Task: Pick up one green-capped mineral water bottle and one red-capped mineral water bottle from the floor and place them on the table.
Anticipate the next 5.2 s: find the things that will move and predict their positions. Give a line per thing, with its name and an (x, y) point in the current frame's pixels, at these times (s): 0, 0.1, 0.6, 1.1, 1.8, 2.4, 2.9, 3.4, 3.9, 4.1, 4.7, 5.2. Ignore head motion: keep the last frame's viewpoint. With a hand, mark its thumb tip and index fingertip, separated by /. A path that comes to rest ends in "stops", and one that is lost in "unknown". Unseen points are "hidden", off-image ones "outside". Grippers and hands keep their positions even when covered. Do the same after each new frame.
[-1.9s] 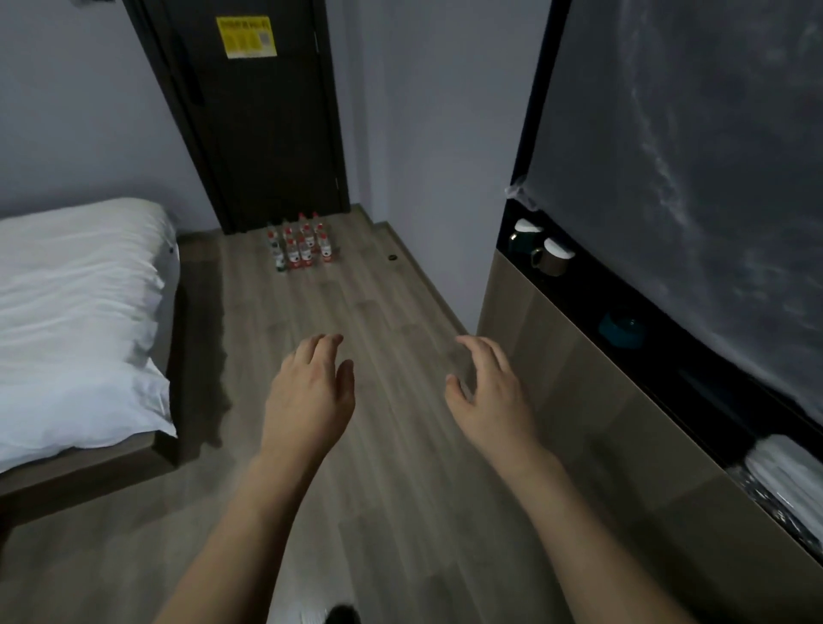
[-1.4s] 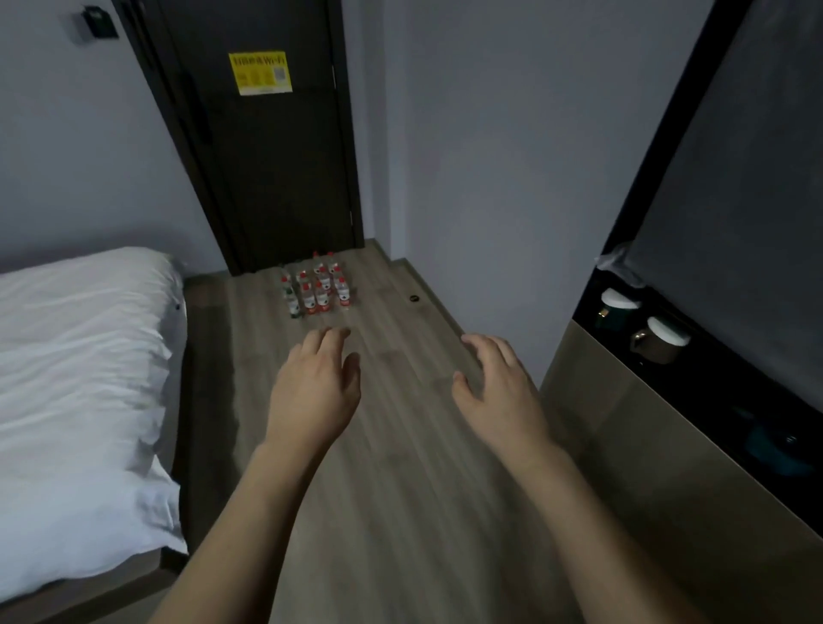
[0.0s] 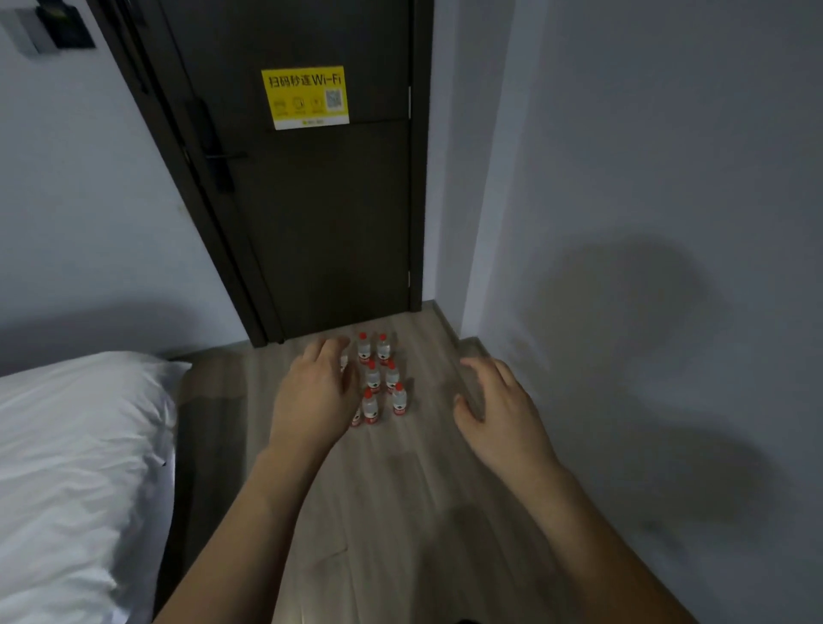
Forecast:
green-capped water bottle: (330, 418) (330, 418) (330, 418) (330, 418) (334, 415) (325, 403) (299, 281) (308, 221) (372, 220) (408, 235) (571, 401) outside
red-capped water bottle: (356, 414) (356, 414) (356, 414) (356, 414) (349, 412) (343, 398) (332, 277) (366, 238) (414, 246) (451, 275) (619, 520) outside
left hand: (355, 362)/(347, 338) (351, 348)/(344, 329) (310, 268)/(305, 256) (300, 302)/(299, 296) (334, 404)/(329, 401) (325, 395)/(318, 395) (296, 262)/(290, 264) (310, 182)/(304, 188) (382, 184)/(376, 190) (423, 196)/(413, 204) (628, 360)/(608, 355) unknown
right hand: (454, 394)/(460, 356) (441, 373)/(448, 339) (366, 279)/(370, 263) (335, 304)/(340, 297) (346, 404)/(349, 398) (340, 388)/(342, 385) (324, 258)/(336, 259) (358, 203)/(366, 203) (414, 206)/(422, 209) (456, 227)/(462, 229) (666, 462)/(680, 481) unknown

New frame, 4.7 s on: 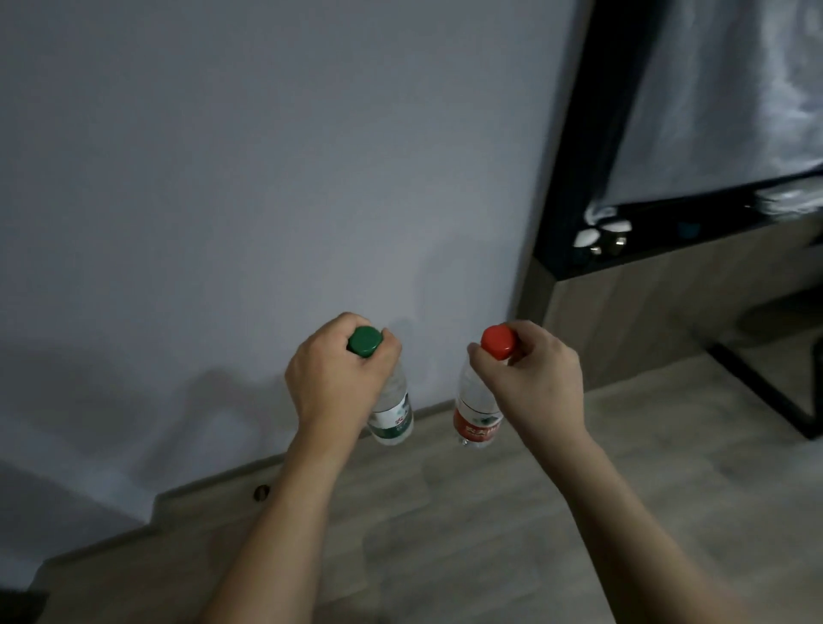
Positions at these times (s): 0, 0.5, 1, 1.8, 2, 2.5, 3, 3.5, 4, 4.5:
green-capped water bottle: (387, 396) (710, 352) outside outside outside outside outside outside outside outside
red-capped water bottle: (480, 395) (782, 413) outside outside outside outside outside outside outside outside
left hand: (386, 332)/(367, 347) (767, 288)/(735, 299) outside outside outside outside outside outside outside outside
right hand: (473, 344)/(485, 341) outside outside outside outside outside outside outside outside outside

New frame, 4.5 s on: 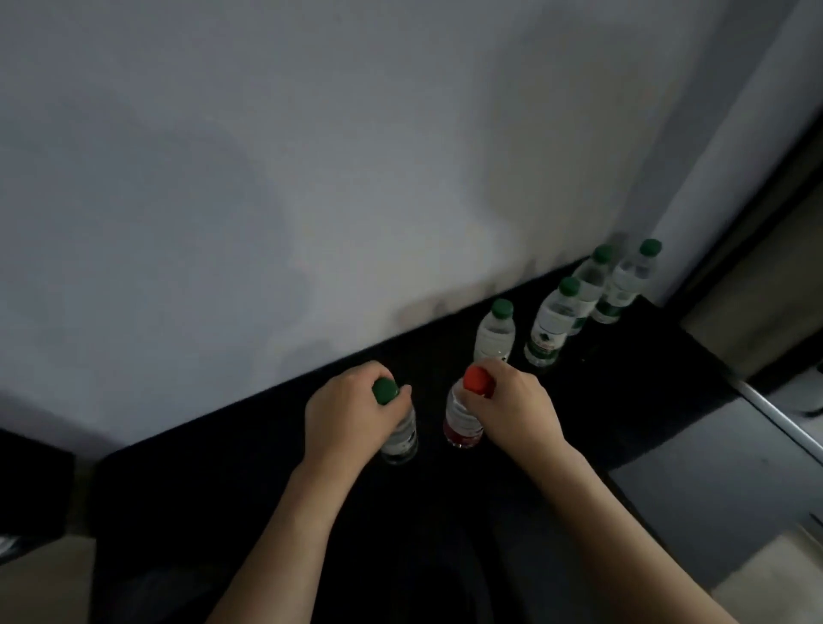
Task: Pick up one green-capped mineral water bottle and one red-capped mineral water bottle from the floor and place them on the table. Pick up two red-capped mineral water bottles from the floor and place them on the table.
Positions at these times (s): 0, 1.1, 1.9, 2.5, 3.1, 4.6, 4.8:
red-capped water bottle: (465, 412) (444, 370) (444, 370) hidden hidden hidden hidden
left hand: (409, 386)/(389, 395) (377, 410)/(335, 388) outside unknown
right hand: (460, 387)/(468, 382) (415, 378)/(411, 336) outside unknown

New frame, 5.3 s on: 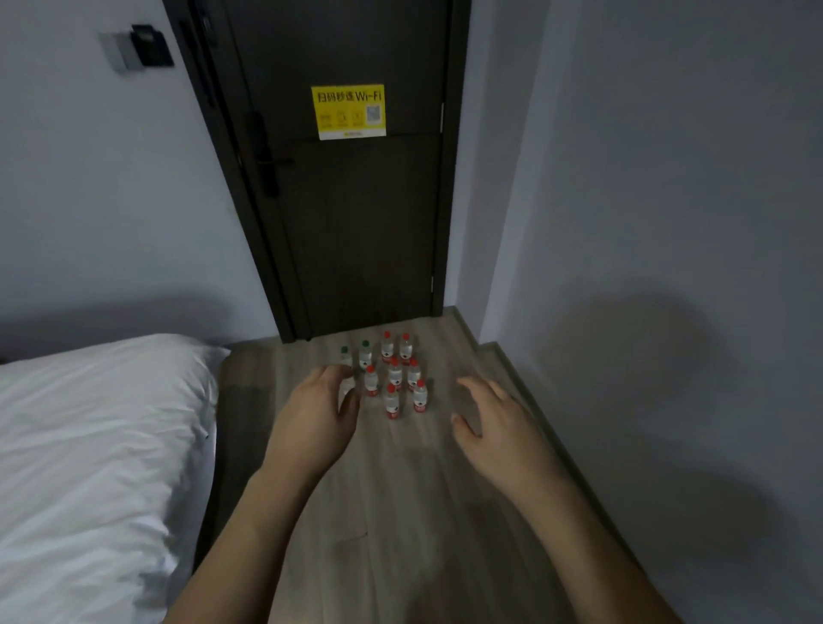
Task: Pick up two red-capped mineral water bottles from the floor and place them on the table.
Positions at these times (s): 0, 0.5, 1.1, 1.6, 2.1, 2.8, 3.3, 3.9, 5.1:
red-capped water bottle: (392, 401) (392, 401) (392, 401) (395, 402) (396, 410) (389, 306) (401, 246) (466, 250) outside
red-capped water bottle: (419, 395) (419, 395) (419, 395) (418, 396) (417, 404) (426, 300) (451, 265) (509, 281) outside
left hand: (358, 390)/(351, 373) (355, 295)/(354, 289) (377, 263)/(376, 259) (397, 382)/(393, 376) (395, 392)/(392, 391) (391, 274)/(384, 271) (406, 200)/(396, 197) (472, 204)/(464, 201) outside
right hand: (451, 413)/(453, 377) (414, 310)/(420, 291) (412, 268)/(418, 263) (411, 376)/(417, 366) (413, 381)/(417, 382) (422, 260)/(431, 266) (450, 208)/(456, 211) (507, 217)/(514, 221) outside

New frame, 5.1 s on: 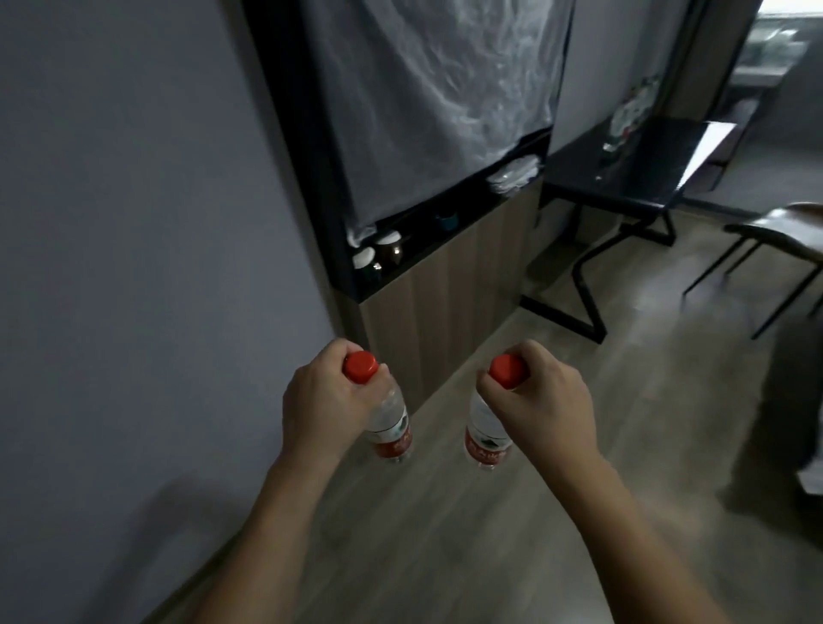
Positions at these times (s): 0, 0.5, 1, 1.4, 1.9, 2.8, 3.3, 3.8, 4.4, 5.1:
red-capped water bottle: (386, 416) (574, 319) (662, 212) (712, 190) (778, 148) (776, 105) (770, 80) (726, 78) (680, 95) (666, 104)
red-capped water bottle: (489, 421) (671, 339) (738, 222) (792, 193) outside outside (811, 79) (750, 75) (689, 94) (678, 98)
left hand: (385, 367)/(364, 375) (596, 272)/(580, 268) (691, 169)/(674, 169) (739, 151)/(731, 147) (804, 110)/(798, 107) (795, 74)/(791, 73) (784, 55)/(781, 53) (738, 58)/(734, 57) (688, 78)/(683, 78) (674, 89)/(670, 86)
right hand: (480, 371)/(504, 374) (684, 282)/(702, 291) (754, 177)/(772, 182) (809, 150)/outside outside outside (816, 56)/outside (755, 58)/(761, 57) (689, 81)/(690, 82) (678, 84)/(680, 85)

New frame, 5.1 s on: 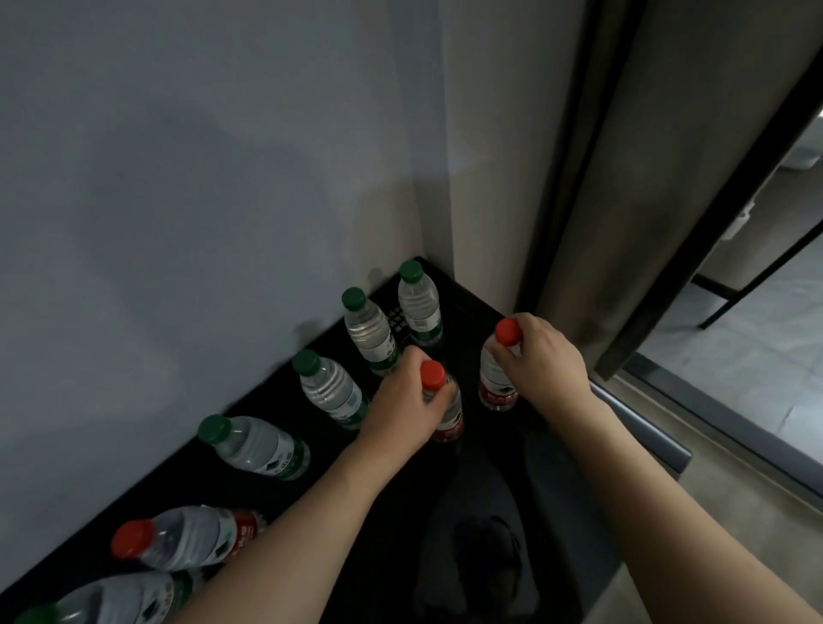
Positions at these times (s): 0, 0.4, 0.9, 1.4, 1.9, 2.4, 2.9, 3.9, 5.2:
left hand: (454, 383)/(436, 374) (355, 427)/(337, 397) outside unknown
right hand: (490, 338)/(507, 331) (479, 367)/(505, 327) outside/(54, 559) outside unknown

